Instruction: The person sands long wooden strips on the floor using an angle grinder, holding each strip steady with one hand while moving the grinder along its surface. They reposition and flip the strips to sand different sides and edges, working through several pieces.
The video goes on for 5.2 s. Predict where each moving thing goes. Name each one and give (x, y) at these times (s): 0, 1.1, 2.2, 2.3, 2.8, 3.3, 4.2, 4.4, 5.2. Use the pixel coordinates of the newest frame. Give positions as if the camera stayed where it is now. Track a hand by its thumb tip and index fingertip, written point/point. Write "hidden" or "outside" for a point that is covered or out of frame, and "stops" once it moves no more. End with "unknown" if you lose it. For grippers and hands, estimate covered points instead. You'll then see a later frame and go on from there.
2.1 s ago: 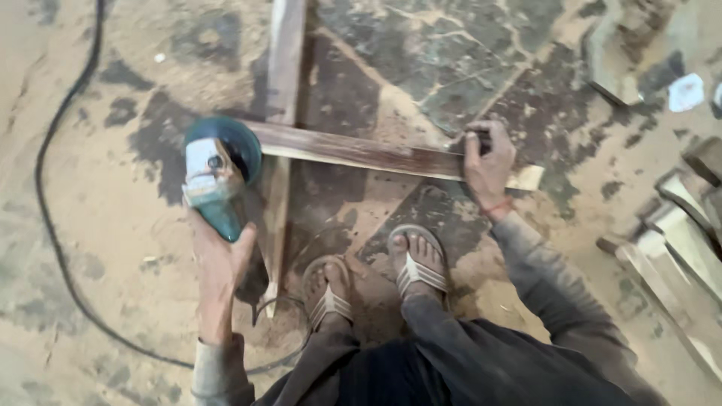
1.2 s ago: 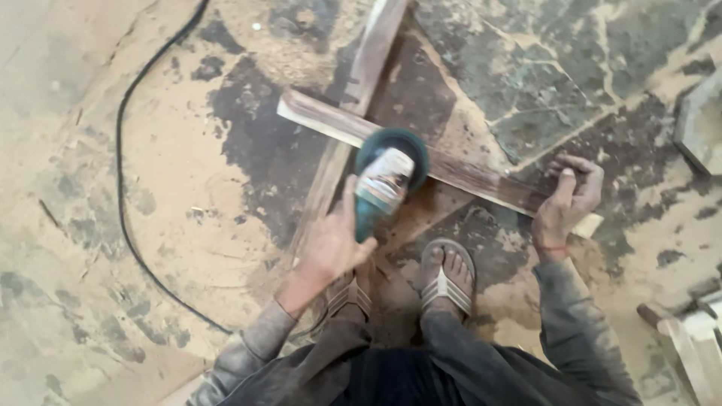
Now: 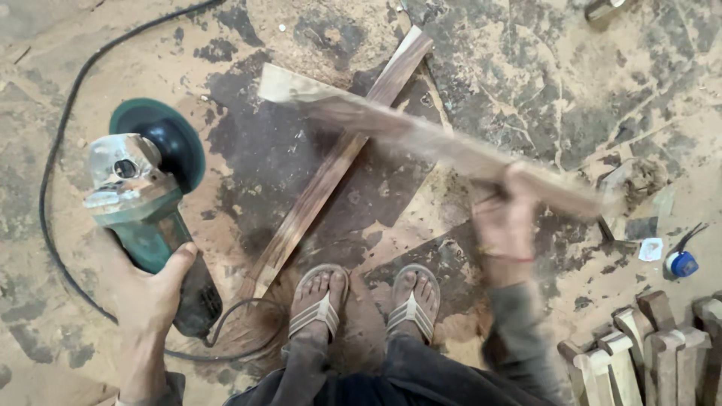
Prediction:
teal angle grinder: (149, 209) (335, 199) (256, 160) (283, 169) (281, 159) (291, 148) (223, 130) (278, 174) (360, 230)
curved two-tone wooden strip: (434, 141) (369, 189) (361, 182) (363, 179) (369, 182) (370, 175) (356, 170) (348, 172) (357, 167)
left hand: (188, 246)/(126, 213) (335, 240)/(296, 179) (270, 201)/(218, 152) (282, 209)/(237, 158) (285, 199)/(240, 144) (291, 191)/(254, 135) (245, 167)/(217, 140) (282, 222)/(243, 161) (346, 272)/(333, 205)
right hand: (515, 162)/(510, 156) (447, 259)/(467, 239) (450, 260)/(469, 241) (450, 259)/(470, 238) (446, 252)/(468, 232) (450, 252)/(471, 233) (451, 246)/(468, 231) (452, 250)/(474, 226) (459, 253)/(482, 230)

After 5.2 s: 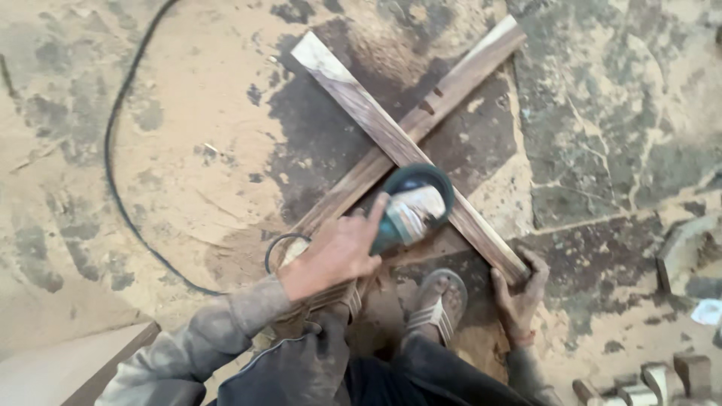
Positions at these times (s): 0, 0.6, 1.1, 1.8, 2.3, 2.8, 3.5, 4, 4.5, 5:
teal angle grinder: (400, 223) (264, 91) (275, 98) (364, 184) (250, 156) (291, 63) (457, 228) (495, 236) (475, 257) (495, 237)
curved two-tone wooden strip: (408, 156) (410, 156) (409, 160) (413, 159) (438, 143) (426, 138) (422, 139) (424, 145) (413, 141) (414, 140)
left hand: (378, 262)/(379, 192) (277, 135)/(234, 75) (286, 135)/(243, 83) (349, 229)/(329, 158) (269, 192)/(227, 148) (298, 115)/(281, 78) (429, 259)/(441, 198) (457, 265)/(487, 202) (438, 282)/(477, 222) (451, 260)/(490, 200)
right hand: (495, 267)/(525, 248) (493, 262)/(515, 248) (485, 265)/(511, 247) (486, 268)/(512, 251) (544, 267)/(525, 257) (550, 262)/(540, 260) (553, 256)/(539, 251) (542, 255)/(529, 250) (529, 260)/(521, 255) (530, 260)/(521, 254)

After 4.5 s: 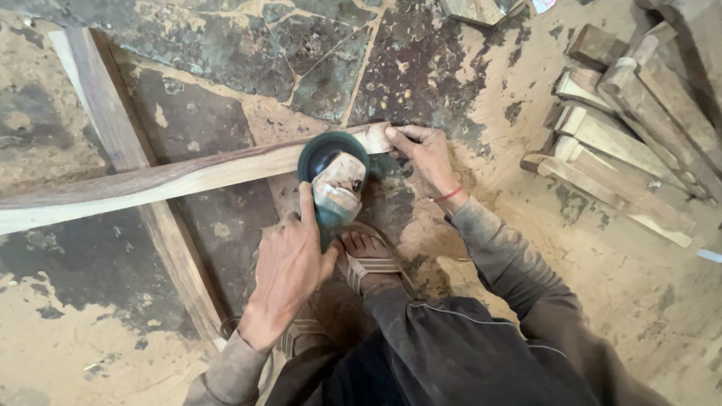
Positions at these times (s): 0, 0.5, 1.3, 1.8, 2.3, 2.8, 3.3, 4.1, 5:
teal angle grinder: (333, 197) (326, 166) (327, 197) (209, 229) (246, 220) (317, 175) (322, 165) (324, 175) (276, 216)
curved two-tone wooden strip: (192, 178) (190, 178) (185, 176) (173, 179) (181, 178) (187, 179) stops
left hand: (333, 246)/(297, 177) (321, 222)/(285, 149) (330, 248)/(287, 181) (246, 270)/(167, 239) (275, 267)/(209, 228) (321, 236)/(277, 166) (322, 227)/(280, 155) (324, 233)/(284, 159) (291, 258)/(236, 217)
right hand: (387, 130)/(383, 130) (388, 129)/(382, 131) (389, 129)/(382, 133) (391, 130)/(386, 123) (368, 125)/(390, 129) (382, 130)/(381, 127) (379, 133)/(378, 132) (380, 133)/(377, 131) (390, 124)/(383, 125)

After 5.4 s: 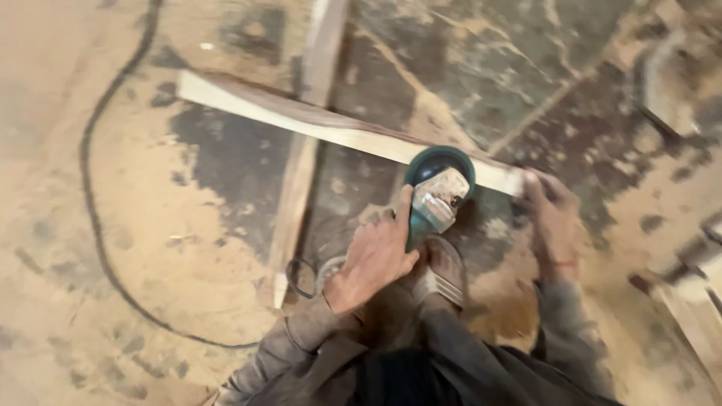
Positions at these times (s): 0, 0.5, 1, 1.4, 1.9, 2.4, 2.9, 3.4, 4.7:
teal angle grinder: (433, 205) (268, 154) (251, 146) (319, 146) (179, 190) (219, 216) (245, 157) (240, 157) (262, 184)
curved two-tone wooden strip: (350, 133) (377, 134) (382, 130) (380, 122) (411, 122) (418, 147) (433, 159) (431, 155) (407, 150)
left hand: (417, 255)/(401, 184) (286, 193)/(225, 153) (278, 184)/(215, 151) (327, 193)/(280, 146) (215, 207)/(160, 178) (240, 234)/(208, 201) (260, 172)/(236, 132) (256, 170)/(235, 133) (275, 217)/(236, 189)
right hand: (530, 175)/(523, 169) (537, 163)/(530, 161) (523, 162)/(521, 144) (518, 151)/(529, 148) (541, 146)/(547, 149) (370, 151)/(375, 108) (383, 148)/(388, 116) (380, 148)/(379, 114) (373, 151)/(376, 115)

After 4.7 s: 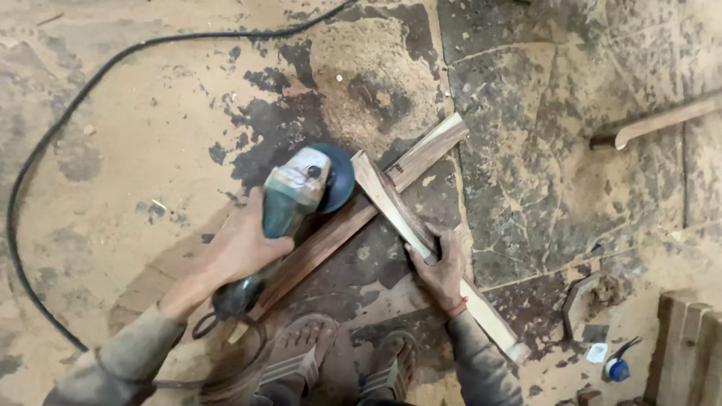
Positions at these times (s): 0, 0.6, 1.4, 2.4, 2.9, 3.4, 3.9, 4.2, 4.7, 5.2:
teal angle grinder: (289, 205) (305, 189) (290, 195) (247, 258) (259, 237) (266, 234) (271, 231) (274, 230) (244, 257) (269, 258)
curved two-tone wooden strip: (434, 257) (435, 256) (436, 259) (407, 282) (412, 283) (413, 284) (413, 286) (413, 287) (407, 282) (406, 285)
left hand: (287, 244)/(253, 192) (309, 218)/(276, 165) (302, 209)/(308, 180) (249, 276)/(257, 248) (254, 262)/(257, 219) unknown
right hand: (405, 240)/(426, 217) (403, 238)/(424, 214) (401, 235)/(424, 212) (363, 263)/(379, 230) (371, 264)/(385, 240) unknown

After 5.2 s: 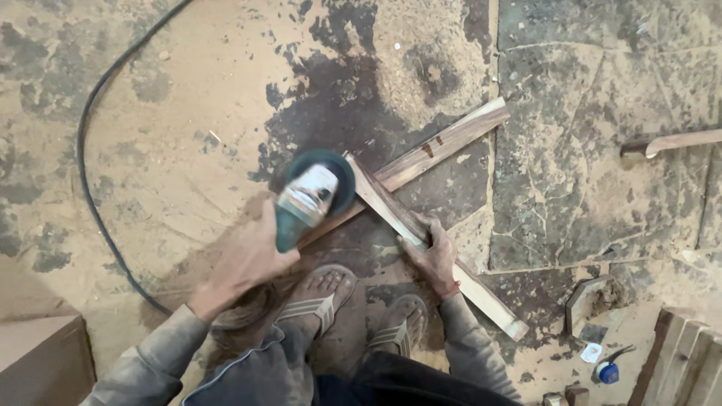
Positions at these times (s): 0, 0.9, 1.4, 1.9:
teal angle grinder: (302, 209) (286, 213) (287, 200) (309, 202)
left hand: (292, 248)/(267, 204) (287, 243)/(275, 197) (296, 224)/(292, 187) (302, 238)/(287, 189)

